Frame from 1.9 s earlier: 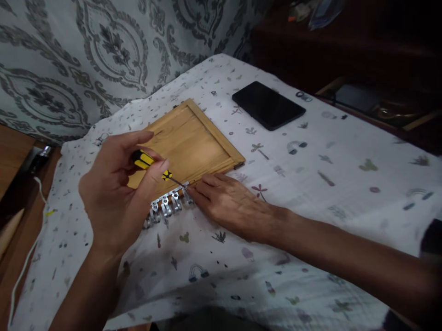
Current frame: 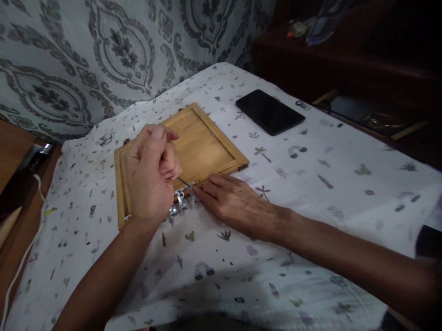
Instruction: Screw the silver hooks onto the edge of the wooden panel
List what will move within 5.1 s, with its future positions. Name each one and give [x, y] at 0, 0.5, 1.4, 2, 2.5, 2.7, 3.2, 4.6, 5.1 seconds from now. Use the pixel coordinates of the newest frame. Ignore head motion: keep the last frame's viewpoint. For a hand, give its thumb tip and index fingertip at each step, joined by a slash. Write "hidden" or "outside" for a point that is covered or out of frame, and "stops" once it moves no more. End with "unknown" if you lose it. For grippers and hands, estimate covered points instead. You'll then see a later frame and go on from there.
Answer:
yellow and black screwdriver: [170, 170] [166, 170] [166, 164] [161, 164] [163, 164] [164, 165] [168, 165] [186, 159] [165, 164]
left hand: [171, 118]/[173, 146] [183, 130]/[182, 145] [175, 113]/[184, 145] [156, 119]/[172, 141] [148, 121]/[166, 138] [150, 121]/[167, 138] [161, 118]/[171, 142] [210, 139]/[209, 153] [163, 121]/[174, 131]

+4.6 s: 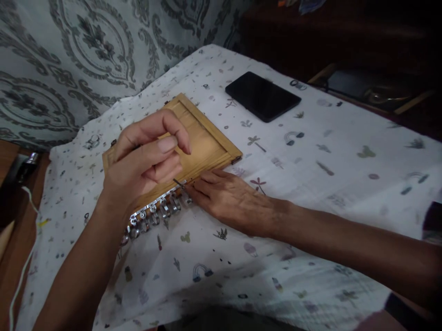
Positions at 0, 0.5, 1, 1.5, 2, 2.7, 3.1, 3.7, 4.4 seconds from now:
yellow and black screwdriver: [155, 165] [137, 170] [146, 172] [149, 174] [154, 175] [145, 175] [146, 176] [150, 175] [154, 172]
left hand: [180, 137]/[185, 153] [128, 119]/[140, 131] [139, 128]/[146, 139] [152, 131]/[158, 141] [167, 142]/[176, 141] [139, 143]/[150, 144] [138, 145]/[149, 145] [143, 144]/[156, 148] [153, 135]/[163, 138]

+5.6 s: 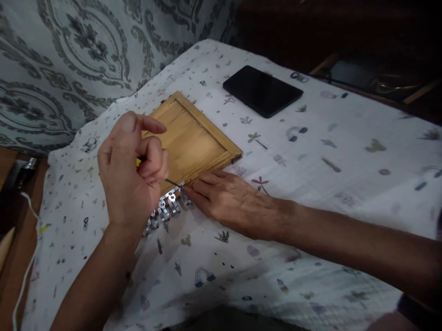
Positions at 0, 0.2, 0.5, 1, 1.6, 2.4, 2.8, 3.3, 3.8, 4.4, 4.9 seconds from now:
yellow and black screwdriver: [151, 170] [151, 167] [151, 172] [151, 174] [143, 176] [144, 174] [145, 178] [127, 186] [137, 182] [143, 184] [148, 170]
left hand: [135, 105]/[160, 136] [146, 109]/[164, 134] [147, 111]/[165, 139] [149, 117]/[178, 143] [114, 107]/[140, 137] [127, 102]/[154, 145] [140, 116]/[162, 154] [94, 131]/[122, 156] [100, 128]/[132, 152] [126, 132]/[145, 156] [149, 129]/[160, 144]

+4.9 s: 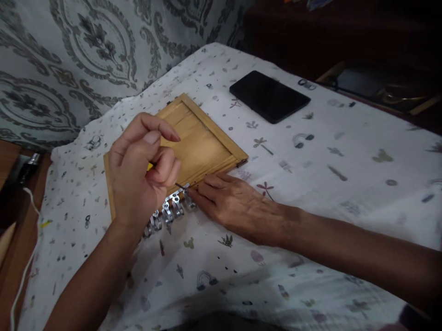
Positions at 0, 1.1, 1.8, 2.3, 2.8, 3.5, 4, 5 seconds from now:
yellow and black screwdriver: [160, 173] [101, 192] [149, 204] [165, 237] [241, 252] [332, 269] [327, 257] [328, 259]
left hand: [162, 132]/[174, 148] [115, 156]/[122, 159] [163, 188]/[169, 185] [220, 238]/[263, 241] unknown
right hand: [204, 198]/[197, 199] [203, 198]/[195, 198] [201, 198]/[192, 195] [199, 222]/[191, 211] unknown

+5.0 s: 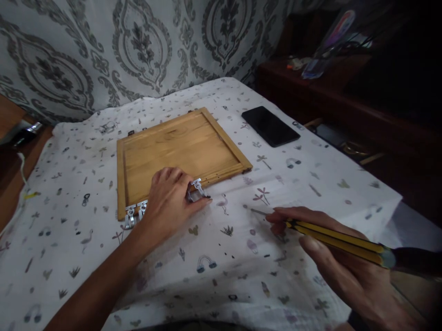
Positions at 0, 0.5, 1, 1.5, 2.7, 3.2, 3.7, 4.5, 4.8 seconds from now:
yellow and black screwdriver: [316, 233] [316, 219] [256, 153] [210, 154] [188, 153] [186, 151] [190, 150] [184, 152] [183, 151]
right hand: [293, 232]/[278, 212] [301, 217]/[277, 200] [245, 149]/[242, 152] [202, 151]/[204, 157] [151, 105]/[186, 156] [163, 82]/[186, 146] [191, 76]/[192, 144] [147, 115]/[196, 152] [161, 90]/[192, 150]

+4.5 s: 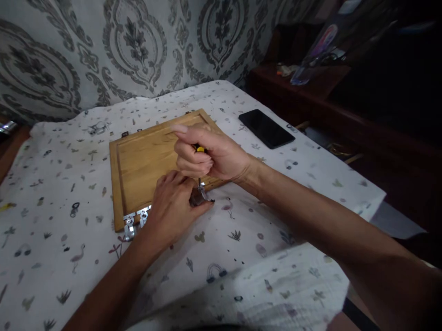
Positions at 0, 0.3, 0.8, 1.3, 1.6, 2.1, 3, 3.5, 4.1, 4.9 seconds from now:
yellow and black screwdriver: [200, 156] [198, 155] [202, 157] [204, 157] [206, 158] [207, 153] [213, 157] [208, 161] [242, 151] [231, 161]
right hand: [162, 114]/[210, 156] [178, 86]/[205, 153] [197, 86]/[209, 158] [201, 87]/[212, 156] [201, 87]/[213, 158] [211, 75]/[219, 148] [229, 78]/[224, 154] [225, 83]/[220, 159] [295, 64]/[256, 152] [260, 87]/[246, 164]

